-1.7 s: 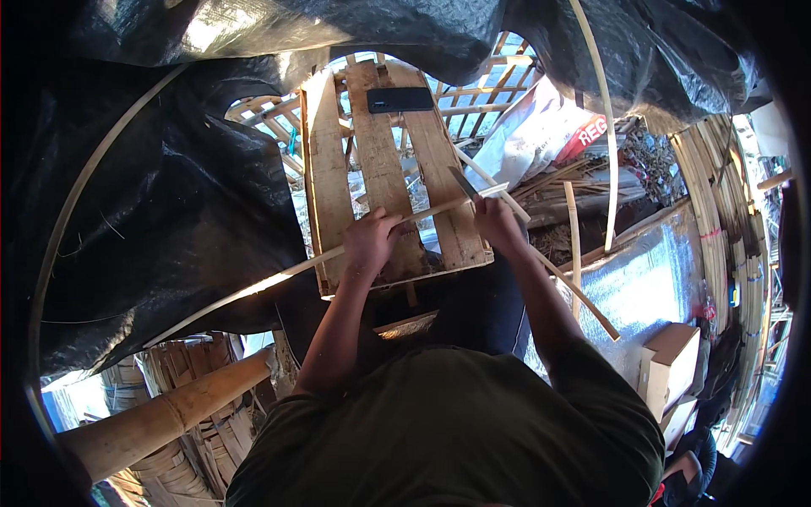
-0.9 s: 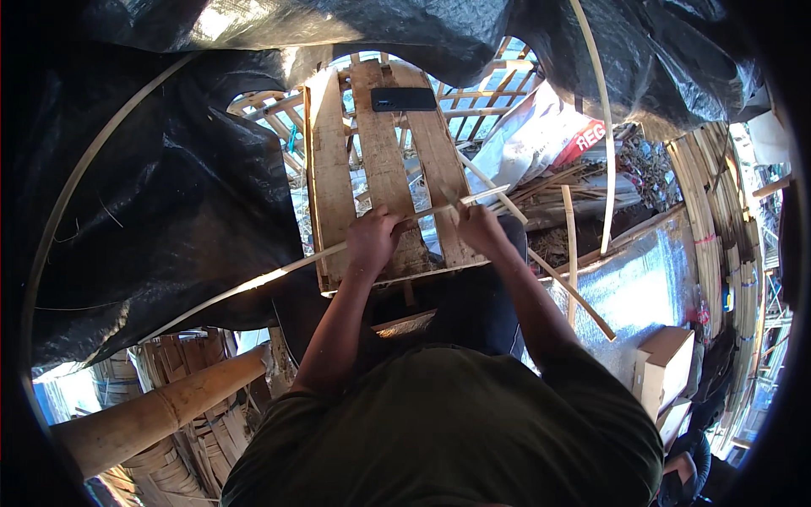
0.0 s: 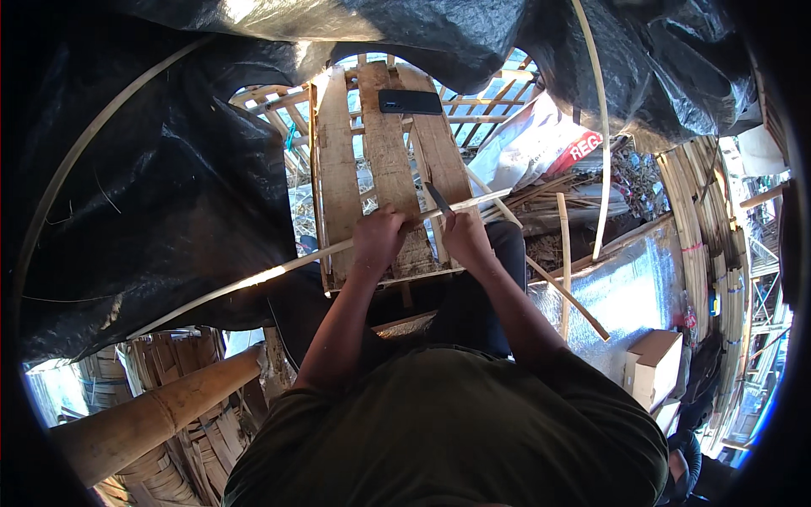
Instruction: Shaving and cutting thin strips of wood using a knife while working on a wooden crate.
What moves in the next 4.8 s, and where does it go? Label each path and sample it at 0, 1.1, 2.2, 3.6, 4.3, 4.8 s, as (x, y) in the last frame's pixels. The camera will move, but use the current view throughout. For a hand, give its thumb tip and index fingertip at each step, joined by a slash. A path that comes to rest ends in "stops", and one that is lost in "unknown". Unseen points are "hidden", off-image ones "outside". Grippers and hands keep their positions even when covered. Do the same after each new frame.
long thin bamboo strip: (355, 241) (354, 239) (362, 227) (384, 222) stops
knife with pink handle: (445, 208) (479, 198) (522, 208) (532, 165) (531, 164) (479, 171)
left hand: (416, 221)/(406, 220) (411, 223)/(405, 219) (345, 235)/(345, 223) (400, 224)/(384, 221) stops
right hand: (466, 198)/(470, 192) (474, 199)/(478, 190) (522, 202)/(527, 209) (520, 168)/(518, 184) (525, 172)/(521, 183) (495, 175)/(495, 183)

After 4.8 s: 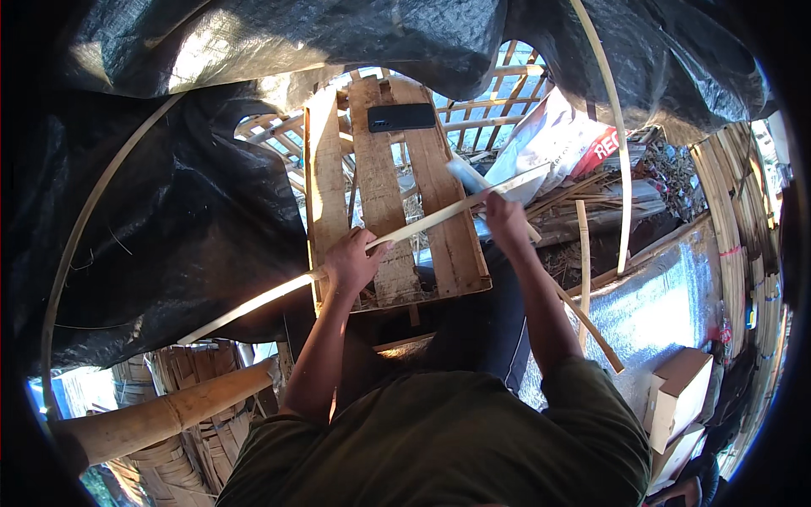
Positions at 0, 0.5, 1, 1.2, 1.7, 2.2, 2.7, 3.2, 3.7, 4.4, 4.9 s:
knife with pink handle: (479, 185) (490, 193) (497, 199) (456, 222) (519, 179) (533, 174) (532, 191) (551, 174) (511, 186) (517, 279) (526, 246)
right hand: (496, 189)/(498, 197) (494, 207)/(502, 210) (495, 216)/(498, 214) (481, 222)/(484, 238) (521, 183)/(526, 194) (535, 174)/(540, 189) (535, 193)/(535, 209) (546, 179)/(543, 193) (514, 183)/(515, 194) (529, 280)/(524, 293) (531, 245)/(521, 262)

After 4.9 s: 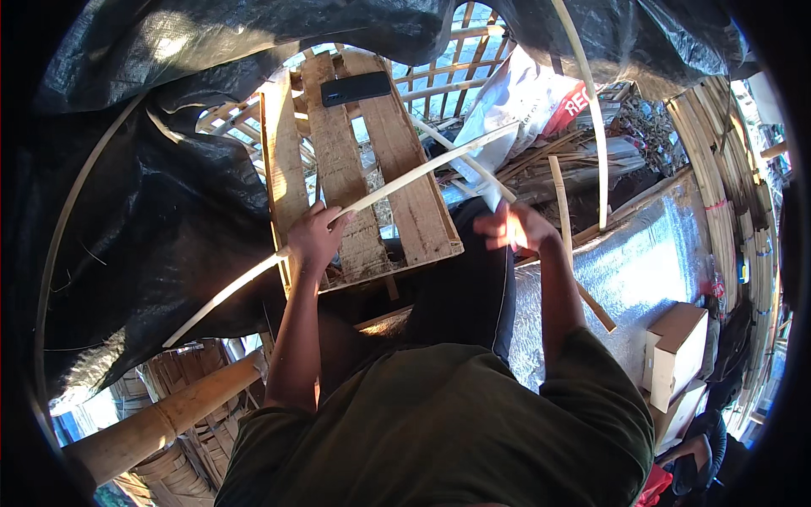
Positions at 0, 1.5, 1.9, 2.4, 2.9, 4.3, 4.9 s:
long thin bamboo strip: (347, 212) (347, 212) (346, 212) (346, 212) (344, 214) (326, 232) (324, 234)
knife with pink handle: (499, 207) (485, 132) (513, 127) (479, 138) (448, 150) (473, 156) (489, 144)
right hand: (503, 204)/(496, 223) (496, 136)/(497, 151) (496, 130)/(492, 147) (481, 136)/(482, 158) (463, 150)/(471, 154) (448, 175)/(462, 188) (473, 165)/(474, 182)

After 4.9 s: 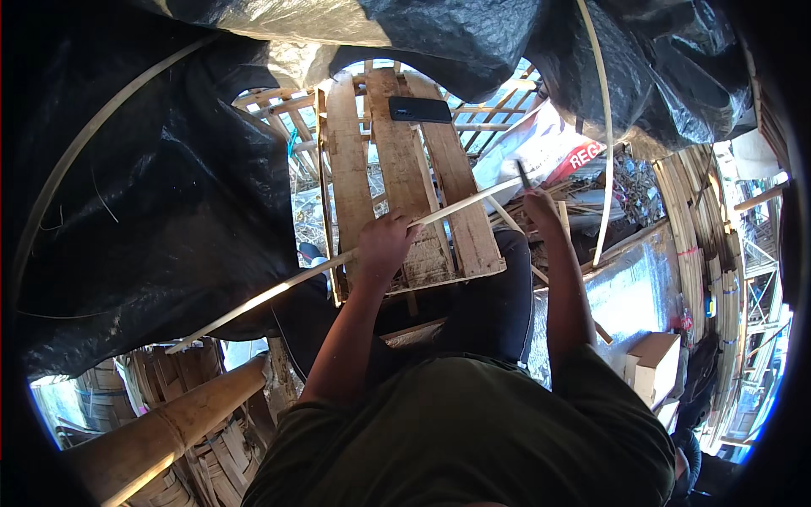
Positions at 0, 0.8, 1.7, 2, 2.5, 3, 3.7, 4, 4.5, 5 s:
long thin bamboo strip: (378, 240) (378, 239) (376, 241) (377, 240) (379, 240) (377, 240) (376, 243) (382, 231) (410, 217) (413, 215)
knife with pink handle: (526, 184) (478, 214) (483, 210) (494, 207) (463, 215) (477, 202) (461, 191) (496, 179) (535, 179) (534, 179)
left hand: (420, 228)/(403, 227) (419, 229)/(405, 226) (419, 229)/(405, 225) (420, 228)/(405, 226) (420, 228)/(405, 226) (417, 229)/(402, 227) (319, 273)/(310, 268) (353, 248)/(347, 244) (386, 228)/(379, 224) (385, 230)/(377, 222)
right hand: (510, 200)/(507, 214) (495, 208)/(492, 227) (481, 208)/(477, 222) (477, 214)/(471, 226) (466, 210)/(460, 228) (469, 198)/(469, 198) (463, 206)/(470, 195) (499, 190)/(498, 191) (526, 186)/(517, 197) (530, 181)/(521, 190)

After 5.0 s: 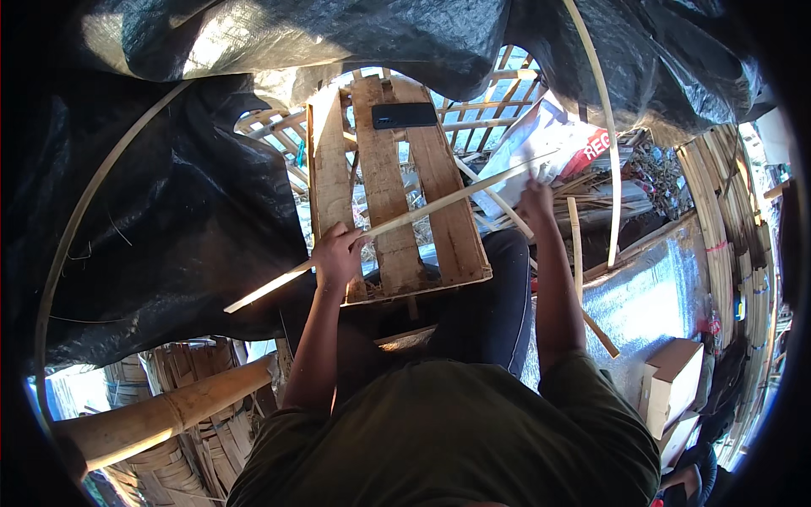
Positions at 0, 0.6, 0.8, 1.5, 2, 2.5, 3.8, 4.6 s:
knife with pink handle: (531, 176) (519, 171) (480, 182) (521, 171) (480, 182) (492, 180) (522, 172) (531, 176)
right hand: (526, 179)/(518, 189) (505, 184)/(500, 195) (496, 182)/(496, 189) (512, 179)/(510, 196) (496, 185)/(495, 202) (498, 181)/(500, 195) (514, 181)/(513, 198) (513, 185)/(519, 202)

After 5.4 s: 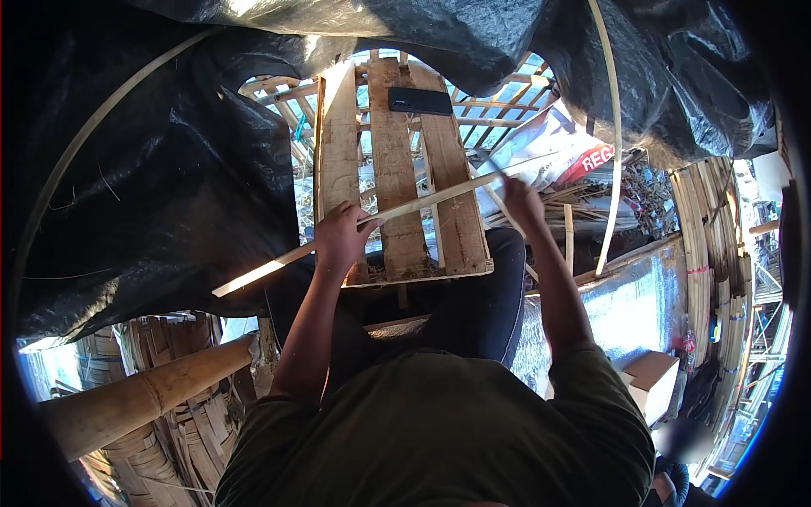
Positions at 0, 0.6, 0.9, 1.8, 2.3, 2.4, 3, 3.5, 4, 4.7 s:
long thin bamboo strip: (395, 212) (400, 210) (400, 210) (421, 187) (421, 193) (420, 193) (404, 188) (392, 174) (394, 177) (367, 172)
knife with pink handle: (502, 175) (476, 182) (487, 184) (502, 303) (514, 254) (537, 239) (440, 220) (430, 222) (447, 195) (361, 199)
left hand: (381, 223)/(362, 223) (381, 222)/(361, 220) (378, 221)/(359, 220) (373, 209)/(354, 213) (375, 211)/(356, 214) (375, 211)/(356, 215) (369, 206)/(353, 209) (359, 201)/(344, 211) (362, 200)/(346, 207) (329, 213)/(315, 224)
right hand: (514, 177)/(515, 187) (496, 181)/(497, 189) (498, 186)/(499, 195) (519, 292)/(502, 301) (518, 264)/(501, 270) (533, 250)/(521, 251) (449, 238)/(443, 245) (438, 222)/(439, 219) (471, 194)/(470, 192) (366, 199)/(374, 200)

